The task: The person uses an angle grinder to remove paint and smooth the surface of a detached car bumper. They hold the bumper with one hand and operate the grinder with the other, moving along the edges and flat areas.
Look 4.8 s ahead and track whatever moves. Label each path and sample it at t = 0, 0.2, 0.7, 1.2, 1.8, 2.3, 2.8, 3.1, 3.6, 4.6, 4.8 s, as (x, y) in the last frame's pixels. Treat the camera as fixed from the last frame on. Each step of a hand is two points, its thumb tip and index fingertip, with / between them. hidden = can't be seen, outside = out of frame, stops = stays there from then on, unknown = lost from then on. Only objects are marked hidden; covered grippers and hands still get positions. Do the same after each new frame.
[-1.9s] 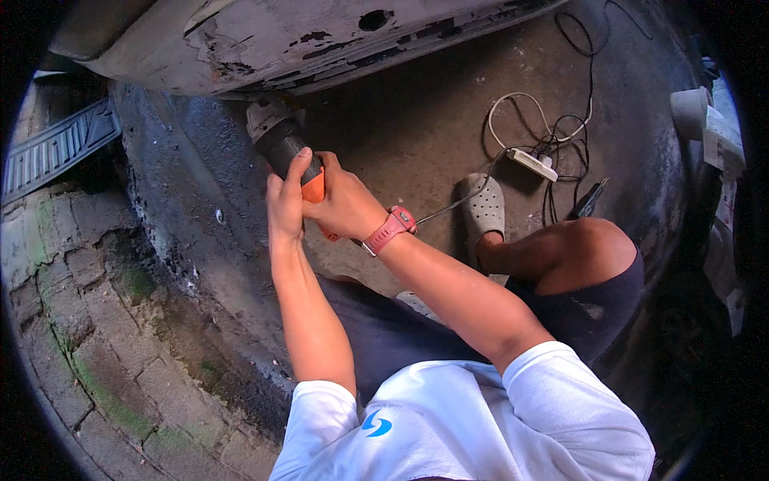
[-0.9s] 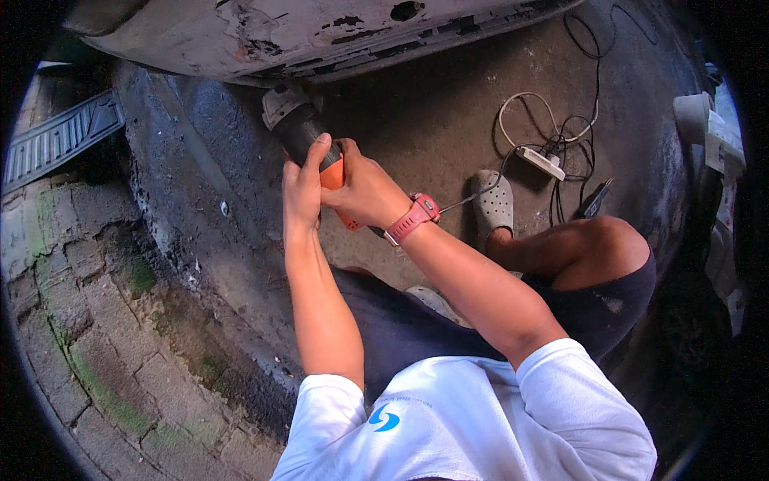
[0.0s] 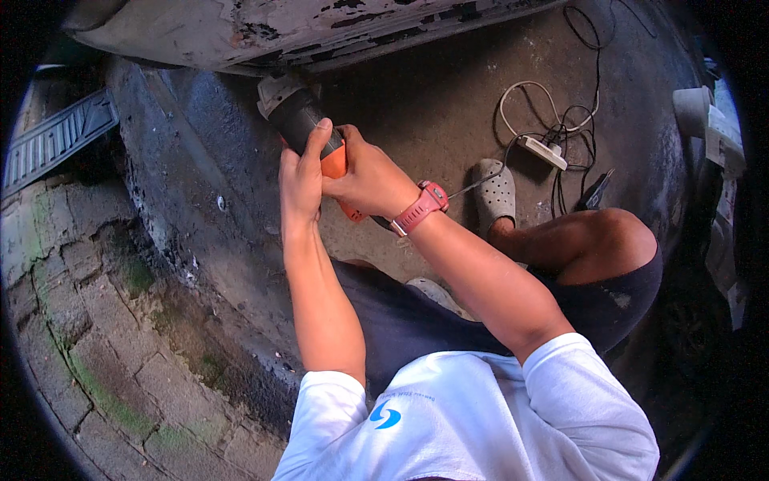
orange and black angle grinder: (310, 133) (313, 134) (325, 153) (369, 135) (367, 101) (349, 94) (353, 95) (375, 96) (351, 101) (394, 140) (350, 159)
left hand: (324, 126)/(322, 124) (325, 119)/(323, 120) (337, 144)/(336, 143) (379, 118)/(390, 117) (356, 85)/(389, 70) (346, 76)/(382, 53) (339, 77)/(379, 54) (363, 81)/(403, 63) (337, 84)/(375, 61) (396, 144)/(400, 137) (341, 158)/(346, 148)
right hand: (312, 182)/(342, 145) (313, 183)/(344, 147) (335, 200)/(350, 152) (401, 160)/(390, 122) (407, 130)/(365, 73) (380, 130)/(372, 109) (393, 129)/(353, 80) (415, 134)/(413, 118) (384, 119)/(345, 84) (403, 193)/(418, 155) (345, 203)/(369, 167)

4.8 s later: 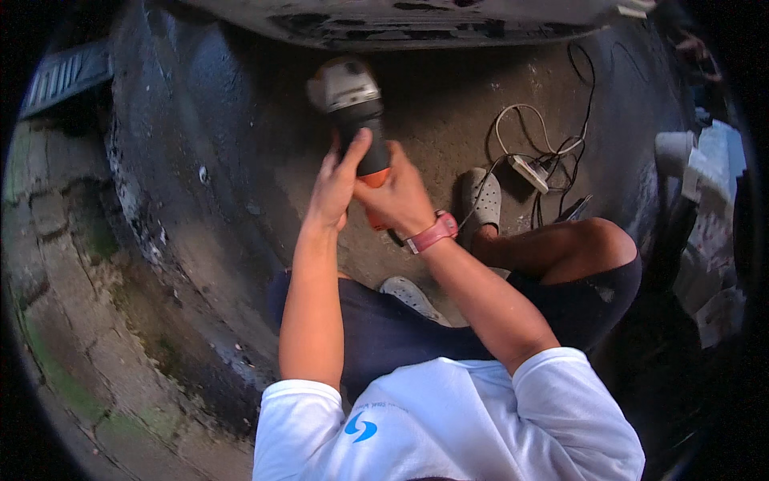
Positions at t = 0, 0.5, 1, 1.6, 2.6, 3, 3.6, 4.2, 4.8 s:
orange and black angle grinder: (363, 138) (334, 113) (375, 142) (548, 192) (576, 242) (572, 242) stops
left hand: (361, 132)/(358, 129) (327, 102)/(343, 107) (383, 134)/(382, 145) (532, 169)/(552, 191) (335, 76)/(297, 39) (341, 78)/(311, 38) (356, 71)/(331, 56) (349, 55)/(338, 46) (309, 55)/(306, 49)
right hand: (350, 181)/(376, 152) (322, 151)/(356, 123) (369, 185)/(395, 162) (519, 213)/(537, 190) (563, 251)/(562, 250) (558, 251)/(558, 250) (556, 249)/(555, 249) (550, 249)/(551, 246) (554, 248)/(554, 241)

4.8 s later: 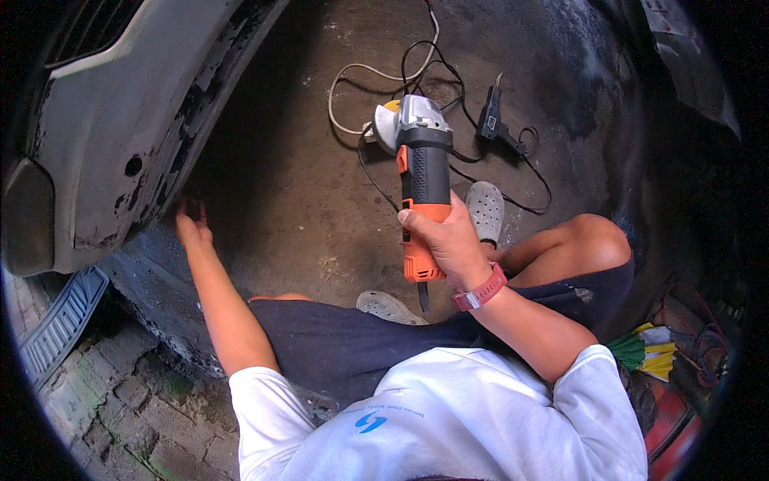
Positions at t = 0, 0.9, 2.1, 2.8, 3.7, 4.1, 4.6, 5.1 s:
orange and black angle grinder: (425, 184) (300, 238) outside hidden outside outside outside outside
left hand: (180, 202)/(179, 195) (318, 226)/(318, 217) outside unknown
right hand: (399, 214)/(413, 198) (404, 391)/(369, 242) outside unknown

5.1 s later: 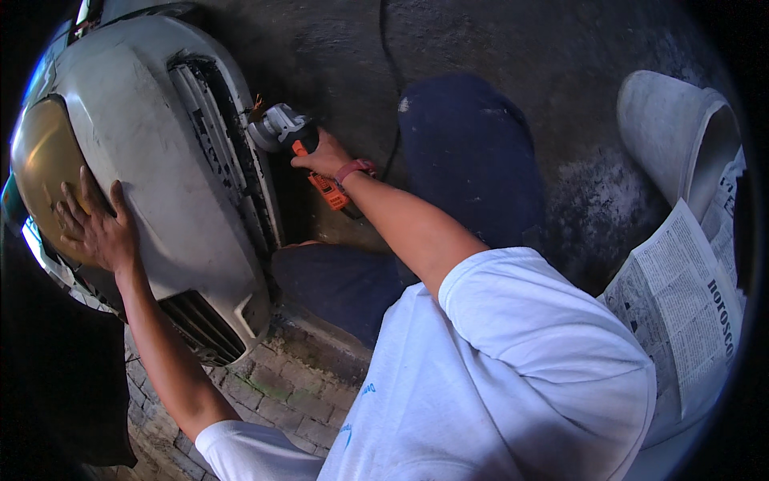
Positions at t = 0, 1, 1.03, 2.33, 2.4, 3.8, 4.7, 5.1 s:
right hand: (294, 162)/(305, 134) (287, 169)/(305, 128) (287, 168)/(305, 128) (279, 169)/(300, 137) (278, 166)/(301, 133) (284, 165)/(304, 139) (284, 166)/(299, 139) (284, 159)/(305, 124)

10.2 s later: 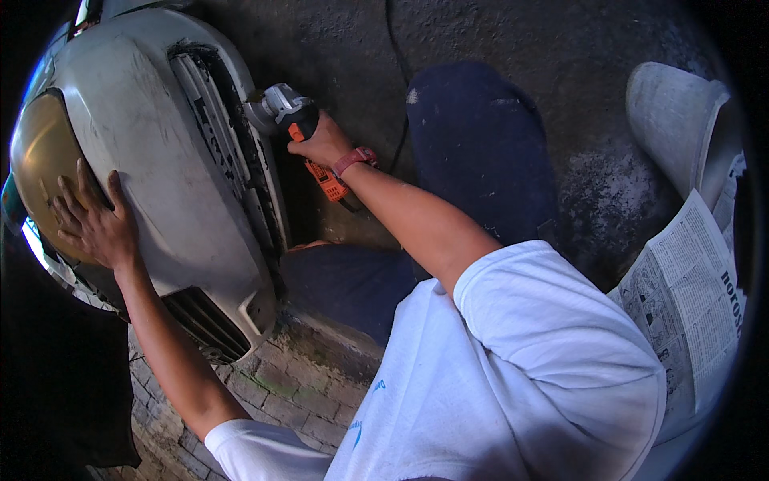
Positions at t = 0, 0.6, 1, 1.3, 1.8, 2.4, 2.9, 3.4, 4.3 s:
orange and black angle grinder: (303, 132) (308, 141) (306, 141) (305, 141) (305, 138) (330, 109) (303, 81) (303, 88) (291, 88)
right hand: (291, 147)/(309, 116) (296, 155)/(312, 131) unknown

